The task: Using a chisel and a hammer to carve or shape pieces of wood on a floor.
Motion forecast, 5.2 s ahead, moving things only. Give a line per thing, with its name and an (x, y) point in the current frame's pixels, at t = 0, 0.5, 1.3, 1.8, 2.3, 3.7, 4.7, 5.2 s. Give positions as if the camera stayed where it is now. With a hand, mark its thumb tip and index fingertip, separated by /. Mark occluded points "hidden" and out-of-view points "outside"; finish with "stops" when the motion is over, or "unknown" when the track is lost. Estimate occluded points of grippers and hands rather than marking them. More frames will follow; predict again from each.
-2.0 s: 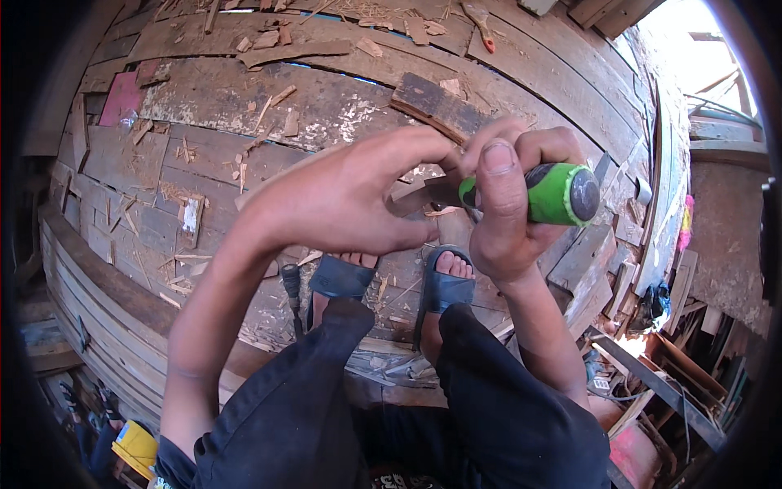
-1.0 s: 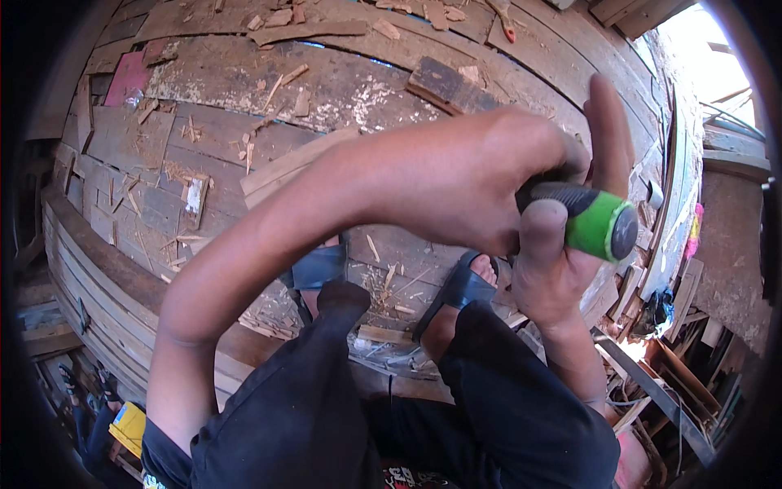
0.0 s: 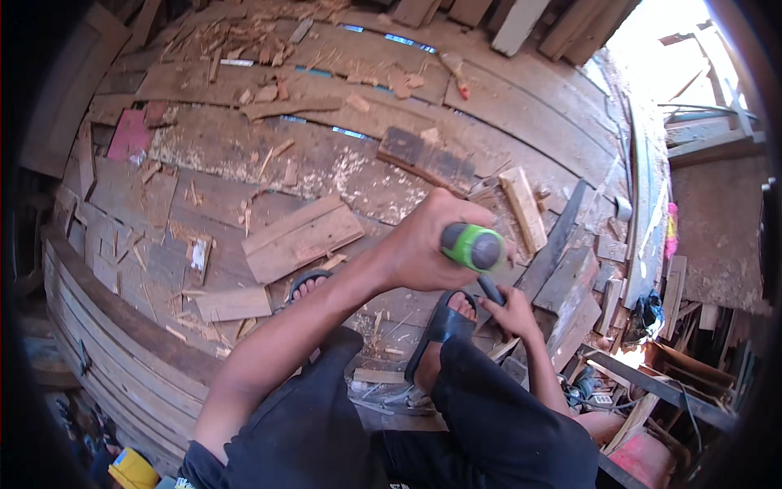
green-handled chisel: (464, 244) (457, 203) (472, 205) (477, 207) (467, 203) (316, 144) (317, 297) (321, 277)
black claw hammer: (489, 287) (567, 265) (588, 265) (591, 278) (590, 260) (558, 248) (470, 247) (469, 246)
reddish wood block: (442, 263) (442, 263) (442, 263) (442, 263) (442, 263) (442, 263) (356, 291) (362, 278)
left hand: (512, 258)/(461, 255) (502, 220)/(464, 231) (501, 217)/(476, 223) (508, 223)/(481, 227) (495, 222)/(475, 224) (361, 139)/(337, 153) (334, 311)/(333, 292) (334, 294)/(327, 278)
right hand: (485, 300)/(498, 302) (539, 323)/(545, 321) (605, 347)/(607, 344) (606, 354)/(607, 348) (616, 346)/(609, 328) (556, 301)/(554, 301) (470, 273)/(473, 283) (469, 274)/(472, 281)

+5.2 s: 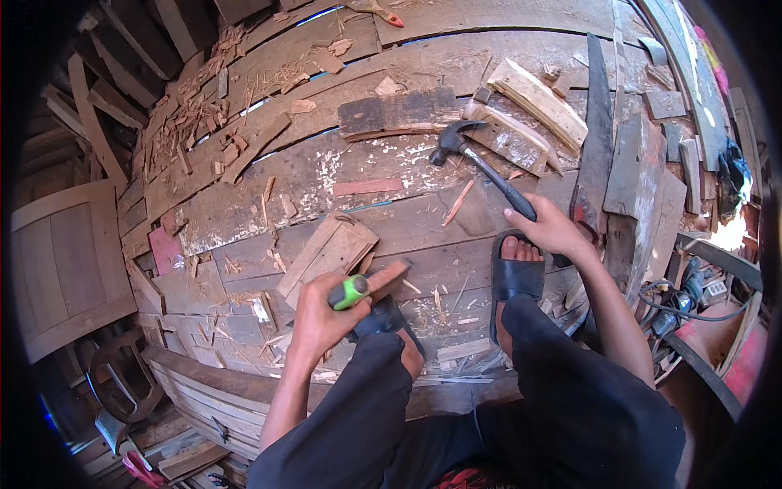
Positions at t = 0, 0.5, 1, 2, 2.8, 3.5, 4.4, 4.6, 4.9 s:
green-handled chisel: (346, 293) (331, 255) (357, 248) (363, 227) (376, 231) (311, 231) (335, 333) (334, 331) (342, 323)
reddish wood block: (384, 278) (378, 236) (396, 213) (390, 239) (402, 223) (405, 229) stops
left hand: (365, 303)/(353, 291) (359, 254)/(343, 238) (384, 237)/(364, 232) (375, 233)/(362, 226) (418, 239)/(386, 233) (355, 215)/(343, 236) (378, 372)/(344, 355) (379, 360)/(345, 349) (392, 333)/(362, 331)

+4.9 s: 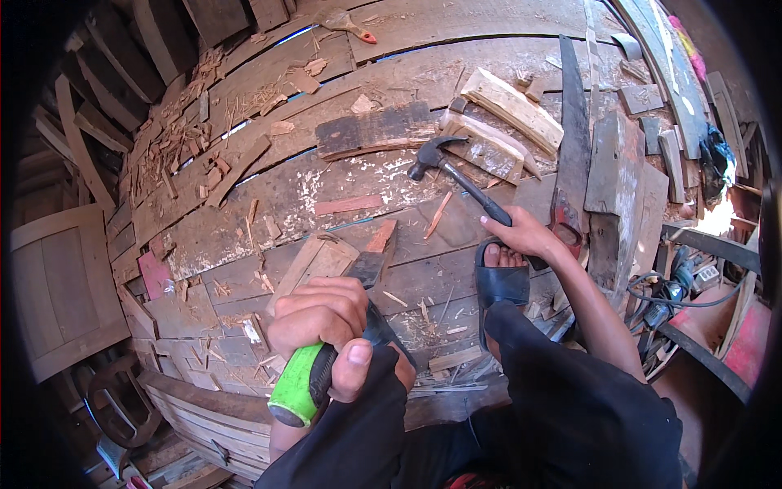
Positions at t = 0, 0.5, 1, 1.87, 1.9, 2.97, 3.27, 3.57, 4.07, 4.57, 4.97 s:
green-handled chisel: (320, 342) (363, 323) (420, 279) (426, 250) (425, 251) (439, 264) (420, 255) (426, 254) (423, 258) (442, 267) (419, 253)
black claw hammer: (470, 191) (504, 179) hidden (647, 326) (649, 317) (704, 271) hidden hidden (711, 274) (663, 263) hidden
left hand: (368, 349)/(342, 349) (409, 284)/(373, 312) (442, 286)/(411, 287) (452, 258)/(432, 254) (450, 258)/(431, 254) (460, 266)/(436, 261) (447, 265)/(423, 261) (452, 267)/(428, 257) (447, 264)/(423, 257) (459, 269)/(434, 261) (443, 265)/(421, 251)
right hand: (481, 220)/(498, 233) (538, 201)/(546, 223) unknown

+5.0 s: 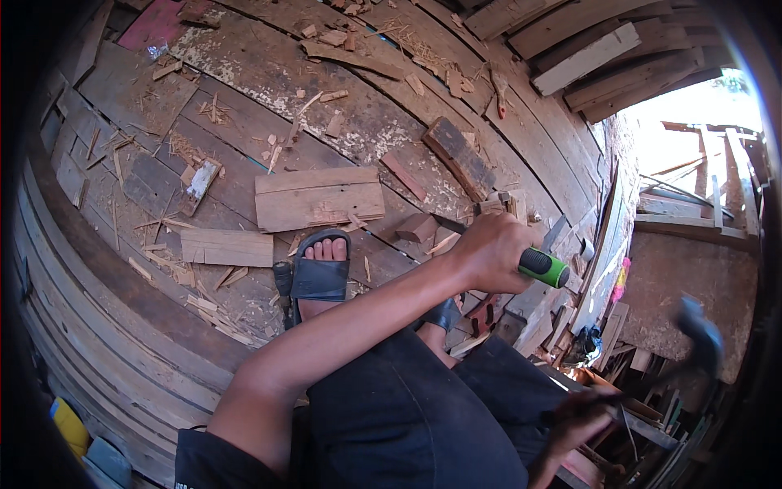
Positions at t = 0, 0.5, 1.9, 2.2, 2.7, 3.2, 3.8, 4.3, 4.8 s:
green-handled chisel: (516, 257) (491, 224) (324, 145) (330, 149) (377, 161) (507, 237) (514, 192) (512, 190) (515, 185)
black claw hammer: (660, 379) (664, 383) (456, 238) (456, 238) (456, 238) (453, 196) (548, 260) (618, 265) (639, 256)
reddish wood block: (415, 227) hidden (385, 211) (381, 227) (383, 224) (406, 215) (422, 204) stops
left hand: (523, 270)/(522, 256) (508, 232)/(493, 233) (334, 106)/(302, 139) (336, 102)/(307, 134) (400, 133)/(375, 156) (524, 223)/(503, 227) (535, 197)/(526, 193) (537, 196)/(529, 189) (540, 189)/(527, 187)
right hand: (601, 398)/(583, 393) (624, 411)/(597, 399) (409, 247)/(441, 206) (379, 245)/(402, 206) (378, 232)/(404, 202) (424, 249)/(445, 245) (548, 272)/(531, 283) (617, 302)/(609, 304) (631, 295)/(619, 293)

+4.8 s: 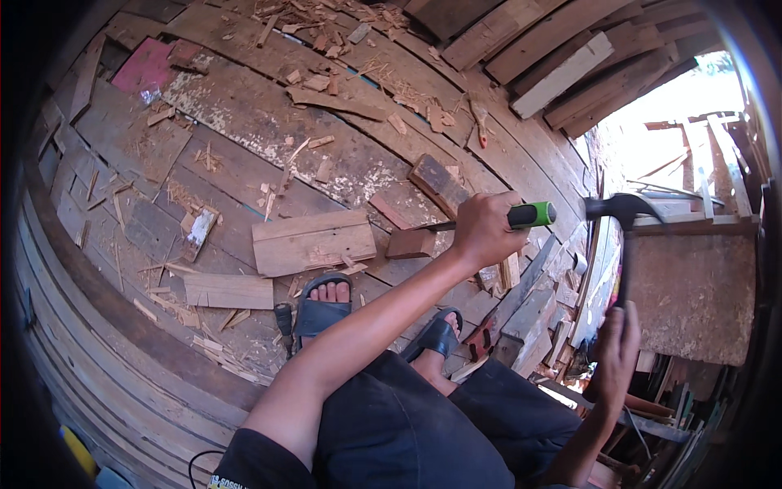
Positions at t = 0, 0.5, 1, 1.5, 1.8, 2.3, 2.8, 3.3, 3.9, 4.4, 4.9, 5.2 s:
green-handled chisel: (499, 218) (500, 219) (500, 220) (497, 225) (494, 219) (487, 220) (484, 217) (487, 223) (475, 220) (466, 222) (479, 254) (412, 171)
black claw hammer: (627, 269) (639, 252) (650, 257) (655, 253) (591, 266) (588, 264) (584, 264) (585, 265) (619, 258) (592, 258) (605, 259) (482, 280)
reddish wood block: (411, 243) (411, 243) (411, 243) (411, 243) (411, 243) (411, 243) (411, 243) (411, 243) (411, 243) (390, 242) (411, 259) (420, 253)
left hand: (523, 219)/(510, 218) (523, 218)/(511, 217) (522, 218)/(512, 217) (519, 225)/(506, 223) (517, 225)/(510, 220) (509, 224)/(498, 220) (507, 220)/(497, 217) (507, 224)/(497, 220) (496, 219)/(487, 216) (487, 224)/(478, 218) (498, 257)/(492, 251) (451, 172)/(439, 190)
right hand: (619, 309)/(608, 308) (633, 294)/(622, 295) (638, 297)/(626, 300) (642, 295)/(630, 295) (606, 300)/(600, 297) (587, 301)/(585, 301) (586, 301)/(584, 297) (581, 299)/(574, 301) (610, 299)/(600, 298) (591, 295)/(580, 299) (572, 285)/(567, 293) (472, 285)/(466, 300)

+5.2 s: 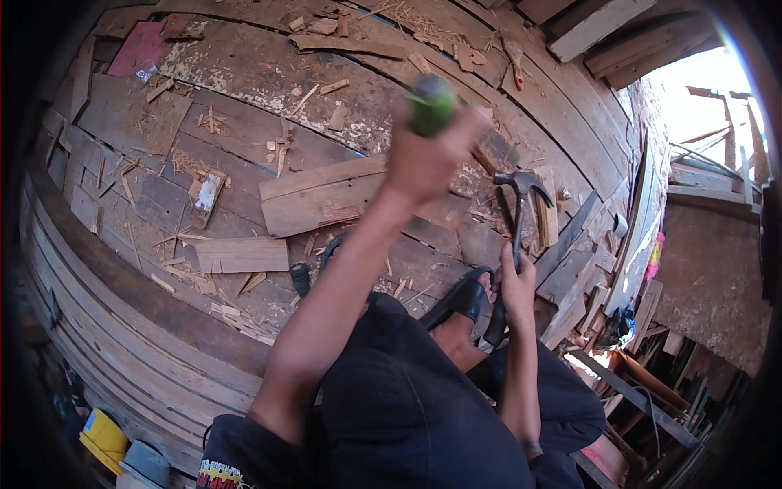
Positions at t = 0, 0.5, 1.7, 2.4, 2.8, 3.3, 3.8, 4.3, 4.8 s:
green-handled chisel: (429, 112) (271, 178) (387, 251) (285, 270) (333, 272) (374, 255) (345, 203) (375, 210) (308, 217)
black claw hammer: (517, 238) (478, 225) (474, 218) stops
reddish wood block: (442, 210) (382, 203) (420, 212) (406, 245) (417, 238) (399, 234) (380, 219) (358, 246) (366, 270)
left hand: (477, 113)/(463, 134) (218, 131)/(225, 172) (307, 327)/(321, 319) (116, 340)/(164, 327) (172, 321)/(231, 323) (204, 295)/(271, 294) (180, 197)/(243, 226) (229, 232)/(285, 243) (364, 232)/(331, 199)
right hand: (506, 244)/(498, 259) (482, 219)/(497, 213) (482, 198)/(466, 197) (472, 229)/(472, 218) (478, 226)/(483, 213) (459, 225)/(469, 214) (450, 205)/(459, 193) (438, 199)/(423, 184) (430, 222)/(406, 210)

